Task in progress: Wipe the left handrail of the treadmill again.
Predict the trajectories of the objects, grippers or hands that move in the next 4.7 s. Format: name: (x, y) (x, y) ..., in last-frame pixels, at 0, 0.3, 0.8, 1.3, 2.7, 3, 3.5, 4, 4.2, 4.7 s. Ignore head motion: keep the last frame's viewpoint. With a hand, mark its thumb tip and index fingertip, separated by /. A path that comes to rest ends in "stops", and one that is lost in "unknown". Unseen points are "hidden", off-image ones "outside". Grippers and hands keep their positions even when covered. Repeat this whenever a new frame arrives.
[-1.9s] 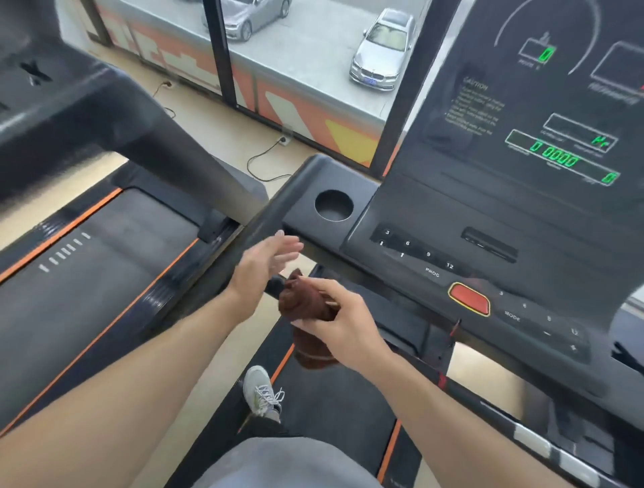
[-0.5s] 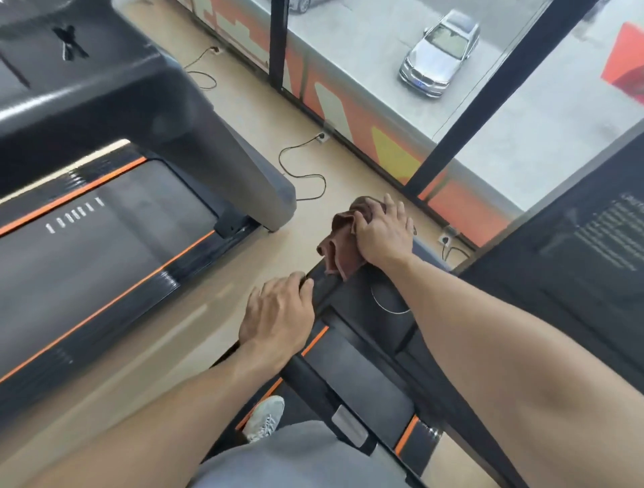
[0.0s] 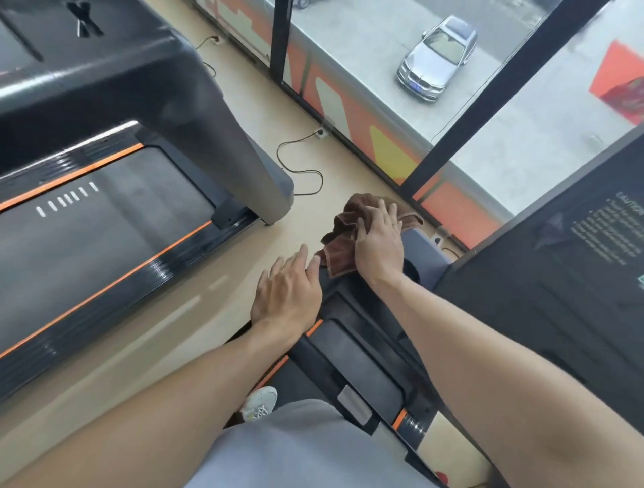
brown cleaning cloth: (354, 229) (334, 272) (326, 358) (314, 373) (305, 389) (362, 428) (419, 468) (303, 371) (302, 385) (364, 433)
left hand: (313, 258)/(301, 244) (300, 248)/(305, 256) (304, 379)/(307, 347) (293, 343)/(296, 314) (319, 328)/(320, 295) (357, 393)/(354, 379) (422, 457)/(410, 433) (298, 313)/(286, 274) (296, 316)/(283, 277) (298, 328)/(314, 294)
right hand: (362, 219)/(366, 210) (322, 283)/(326, 262) (315, 400)/(316, 385) (309, 401)/(335, 364) (306, 395)/(315, 373) (358, 450)/(366, 421) (406, 478)/(417, 454) (293, 375)/(308, 363) (286, 386)/(294, 369) (366, 474)/(373, 441)

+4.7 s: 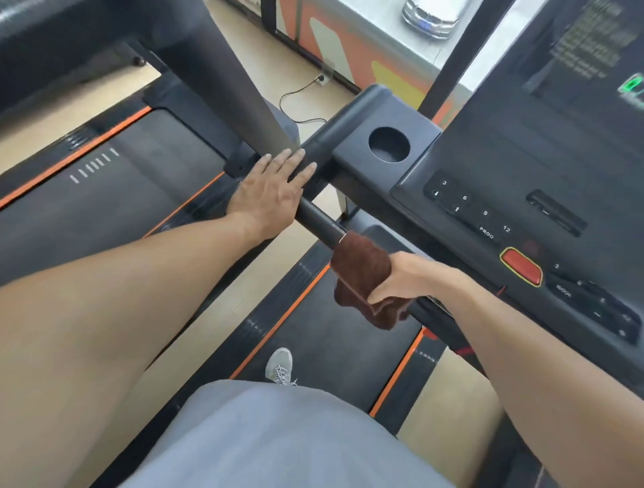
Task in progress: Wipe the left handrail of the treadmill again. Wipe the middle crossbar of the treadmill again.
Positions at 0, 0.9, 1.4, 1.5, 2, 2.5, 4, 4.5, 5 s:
brown cleaning cloth: (366, 277) (386, 289) (370, 276) (342, 253) (355, 259) (507, 354) (482, 364) (537, 417) (519, 403)
left hand: (297, 187)/(309, 159) (396, 267)/(391, 265) (373, 246)/(363, 247) (338, 225)/(337, 219) (359, 220)/(343, 231) (528, 301)/(514, 323) (475, 333)/(479, 329) (477, 328)/(475, 328) (476, 329)/(471, 310)
right hand: (369, 303)/(376, 286) (397, 300)/(404, 278) (375, 292)/(394, 266) (347, 270)/(367, 241) (363, 291)/(364, 238) (487, 373)/(466, 343) (464, 391)/(488, 333) (531, 415)/(549, 405) (514, 404)/(532, 386)

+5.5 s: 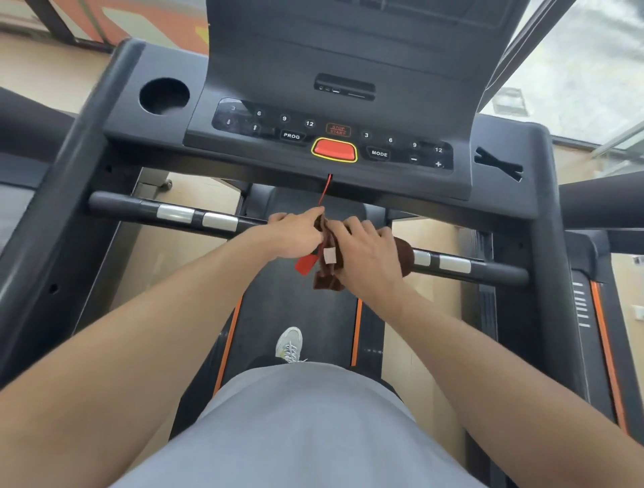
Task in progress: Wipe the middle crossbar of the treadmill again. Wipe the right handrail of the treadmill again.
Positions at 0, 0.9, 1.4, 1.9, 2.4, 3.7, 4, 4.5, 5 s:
brown cleaning cloth: (337, 257) (339, 249) (470, 279) (507, 353) outside (566, 242) (541, 153) (533, 165) (538, 149)
left hand: (318, 227)/(320, 204) (315, 233)/(321, 235) (390, 241)/(369, 228) (501, 286)/(487, 328) outside (607, 266)/(561, 230) (586, 173)/(551, 156) (528, 160)/(517, 169) (507, 136)/(504, 143)
right hand: (328, 265)/(333, 226) (329, 261)/(342, 235) (474, 285)/(478, 253) (550, 371)/(538, 338) outside (560, 248)/(555, 248) (539, 162)/(560, 154) (512, 170)/(520, 148) (483, 156)/(497, 129)

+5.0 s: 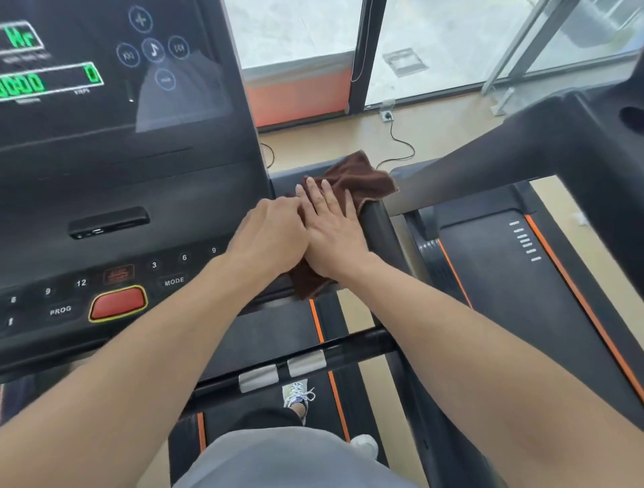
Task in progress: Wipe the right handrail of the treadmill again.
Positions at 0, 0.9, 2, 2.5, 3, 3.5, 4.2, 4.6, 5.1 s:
brown cleaning cloth: (342, 199) (354, 184) (422, 401) (389, 316) (354, 275) (347, 226) (342, 221) (348, 228) (348, 238)
left hand: (291, 214)/(301, 211) (352, 187)/(347, 153) (407, 412)/(408, 382) (353, 319)/(356, 317) (319, 224)/(324, 207) (304, 191)/(297, 164) (319, 185)/(291, 159) (327, 189)/(306, 166) (312, 183)/(304, 172)
right hand: (298, 222)/(303, 185) (353, 177)/(360, 202) (407, 396)/(455, 356) (376, 294)/(365, 254) (343, 269)/(358, 232) (318, 185)/(320, 158) (300, 215)/(290, 193) (327, 243)/(330, 226) (326, 242)/(333, 229)

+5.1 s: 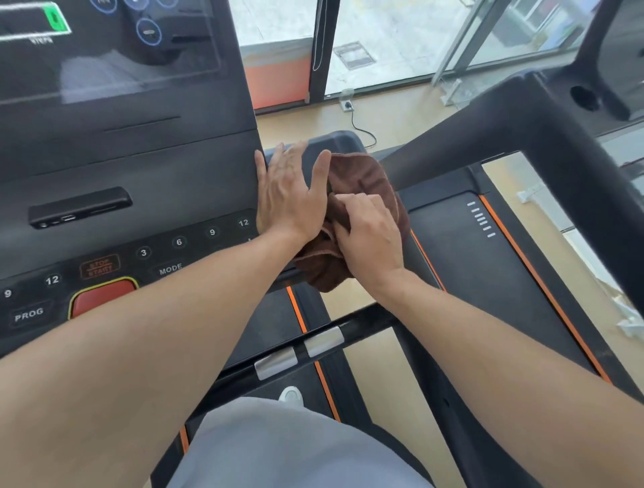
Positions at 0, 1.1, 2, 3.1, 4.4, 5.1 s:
brown cleaning cloth: (354, 211) (352, 186) (467, 388) (435, 340) outside outside
left hand: (320, 152)/(304, 144) (320, 183)/(331, 165) (467, 425)/(433, 376) (408, 344)/(404, 333) outside outside
right hand: (333, 216)/(338, 203) (333, 146)/(357, 123) (456, 417)/(470, 332) (427, 355)/(462, 300) outside outside

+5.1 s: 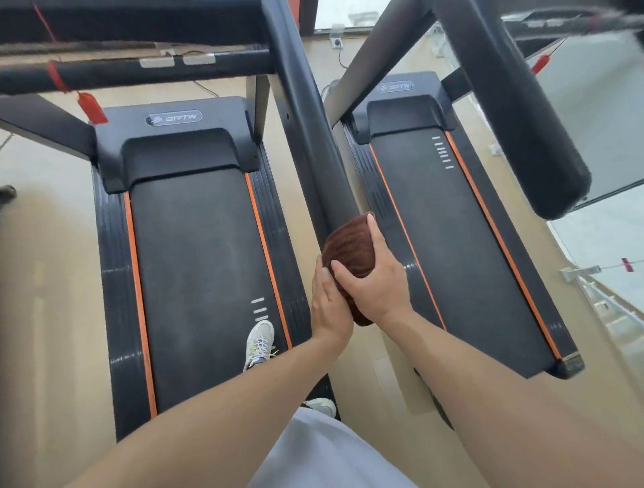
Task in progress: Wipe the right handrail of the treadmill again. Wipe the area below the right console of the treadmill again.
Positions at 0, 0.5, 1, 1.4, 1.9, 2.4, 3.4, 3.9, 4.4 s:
brown cleaning cloth: (350, 257) (349, 263) (400, 253) (461, 269) (524, 271) (532, 197) (551, 145) (513, 86) (542, 83)
left hand: (322, 265)/(322, 249) (340, 256)/(336, 275) (417, 255)/(414, 231) (461, 238)/(454, 236) (529, 251)/(538, 237) (527, 167)/(527, 176) (555, 138)/(526, 135) (518, 70)/(488, 79) (547, 106)/(547, 116)
right hand: (333, 261)/(372, 212) (360, 252)/(371, 234) (425, 243)/(427, 238) (458, 271)/(482, 260) (552, 256)/(527, 256) (559, 182)/(547, 186) (565, 127)/(543, 134) (526, 60)/(506, 69) (546, 68)/(530, 75)

